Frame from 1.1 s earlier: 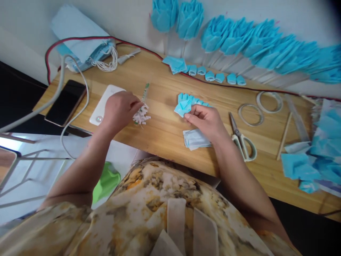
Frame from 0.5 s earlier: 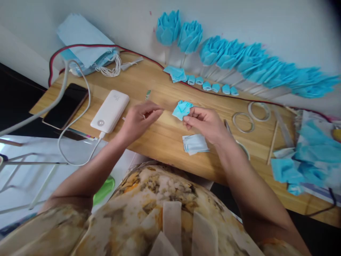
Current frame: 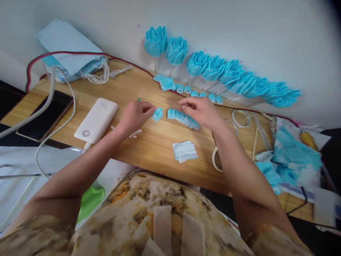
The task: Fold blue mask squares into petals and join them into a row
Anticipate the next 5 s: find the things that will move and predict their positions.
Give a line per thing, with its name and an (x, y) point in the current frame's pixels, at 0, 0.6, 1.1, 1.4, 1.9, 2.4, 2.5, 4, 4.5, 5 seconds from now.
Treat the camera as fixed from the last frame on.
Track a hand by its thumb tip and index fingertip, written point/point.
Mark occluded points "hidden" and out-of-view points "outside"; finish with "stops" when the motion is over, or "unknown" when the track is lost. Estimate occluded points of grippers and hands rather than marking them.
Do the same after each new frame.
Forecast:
row of joined blue petals: (183, 118) (184, 121) (185, 122) (178, 121) (175, 120) stops
left hand: (154, 109)/(154, 114) (150, 112)/(155, 112) (155, 119)/(158, 121) (155, 119)/(158, 121) (155, 121)/(156, 124) (154, 119)/(156, 123) stops
right hand: (180, 110)/(174, 108) (172, 111)/(172, 113) (173, 113)/(174, 115) (170, 110)/(170, 112) (166, 108)/(166, 111) (165, 107)/(165, 111) (165, 107)/(165, 111) (197, 111)/(189, 108) (190, 124)/(185, 124) (187, 122)/(184, 123)

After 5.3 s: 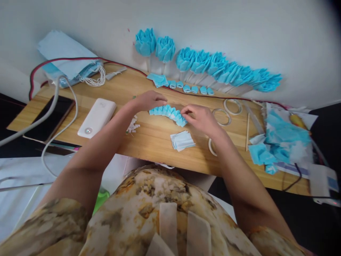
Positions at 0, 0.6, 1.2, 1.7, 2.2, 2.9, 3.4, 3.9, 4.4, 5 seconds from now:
row of joined blue petals: (169, 112) (178, 111) (178, 114) stops
white-handled scissors: (211, 143) (211, 143) (211, 143) (213, 132) (221, 134) (228, 136) stops
left hand: (166, 103)/(166, 104) (173, 103)/(174, 105) (175, 104)/(176, 102) (166, 105)/(168, 102) (166, 103)/(169, 100) (158, 100)/(165, 101) (161, 114)/(168, 117) (160, 123)/(166, 126) (158, 122)/(164, 123) (171, 127)/(177, 128)
right hand: (183, 115)/(180, 116) (191, 112)/(188, 108) (199, 111)/(191, 107) (209, 141)/(208, 129) (220, 141)/(220, 128) (199, 132)/(196, 134) (180, 105)/(170, 99) (169, 105)/(160, 102) (201, 91)/(194, 87) (199, 144)/(194, 142)

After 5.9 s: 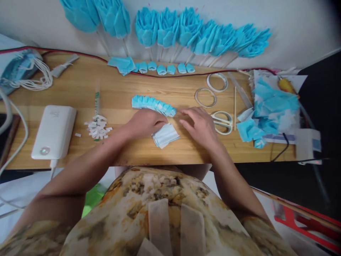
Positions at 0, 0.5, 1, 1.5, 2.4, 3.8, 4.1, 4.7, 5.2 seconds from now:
blue and white mask square: (166, 135) (166, 135) (166, 135) (166, 135) (167, 137) (168, 117) (167, 108) (164, 101) (163, 109)
right hand: (182, 119)/(179, 114) (177, 105)/(173, 107) (174, 105)/(173, 109) (216, 112)/(211, 113) (176, 129)/(175, 133) (177, 111)/(176, 103) (167, 103)/(169, 103) (170, 105)/(164, 103) (172, 96)/(166, 105)

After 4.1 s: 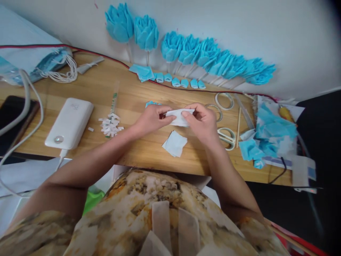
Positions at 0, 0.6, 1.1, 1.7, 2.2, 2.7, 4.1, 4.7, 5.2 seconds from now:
blue and white mask square: (180, 117) (178, 111) (177, 118) (179, 119) (182, 121) (182, 120) (175, 112) stops
left hand: (174, 118)/(167, 122) (178, 106)/(177, 115) (180, 115)/(174, 120) (180, 115)/(172, 123) (182, 118)/(173, 126) (180, 117)/(173, 125) (171, 109)/(178, 109) (175, 113)/(178, 115) (182, 120)/(180, 116)
right hand: (181, 113)/(182, 113) (183, 115)/(177, 113) (188, 109)/(179, 114) (188, 109)/(185, 117) (186, 111)/(185, 119) (192, 108)/(186, 117) (196, 112)/(189, 105) (182, 114)/(183, 115) (182, 113)/(184, 116)

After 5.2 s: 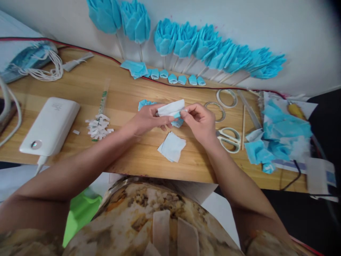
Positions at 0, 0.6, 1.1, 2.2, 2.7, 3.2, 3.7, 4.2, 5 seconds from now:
white-handled scissors: (222, 137) (222, 137) (222, 137) (222, 137) (222, 137) (222, 137) (222, 136) (220, 134) (225, 92)
blue and white mask square: (172, 110) (173, 114) (174, 109) (161, 115) (166, 110) stops
thin roll of tape: (214, 112) (214, 112) (214, 112) (215, 111) (213, 98) (187, 117) (191, 100) (183, 93) (179, 83)
left hand: (179, 119)/(177, 115) (171, 119)/(174, 100) (179, 112)/(174, 119) (161, 126)/(147, 125) (158, 123)/(164, 101) (179, 105)/(185, 96) (180, 100)/(174, 111) (177, 87)/(169, 107) (173, 91)/(167, 98)
right hand: (179, 111)/(181, 115) (175, 118)/(176, 98) (178, 115)/(181, 96) (215, 123)/(213, 116) (215, 105)/(216, 108) (196, 117)/(193, 116) (228, 132)/(224, 126) (226, 142)/(217, 131) (220, 104)/(201, 92)

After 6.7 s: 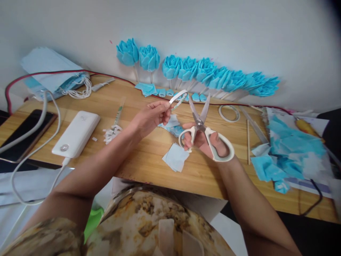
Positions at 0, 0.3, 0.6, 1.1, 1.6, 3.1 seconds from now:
white-handled scissors: (200, 127) (201, 128) (196, 133) (192, 137) (191, 136) (199, 132)
thin roll of tape: (177, 100) (177, 100) (175, 101) (184, 107) (185, 110) (191, 111)
left hand: (174, 102)/(171, 110) (174, 98)/(170, 112) (172, 94)/(171, 114) (177, 115)/(177, 120) (183, 125)/(182, 124) (185, 122)/(183, 129)
right hand: (216, 131)/(184, 126) (216, 133)/(184, 128) (208, 139)/(180, 135) (202, 145)/(177, 140) (201, 145)/(177, 142) (209, 136)/(182, 136)

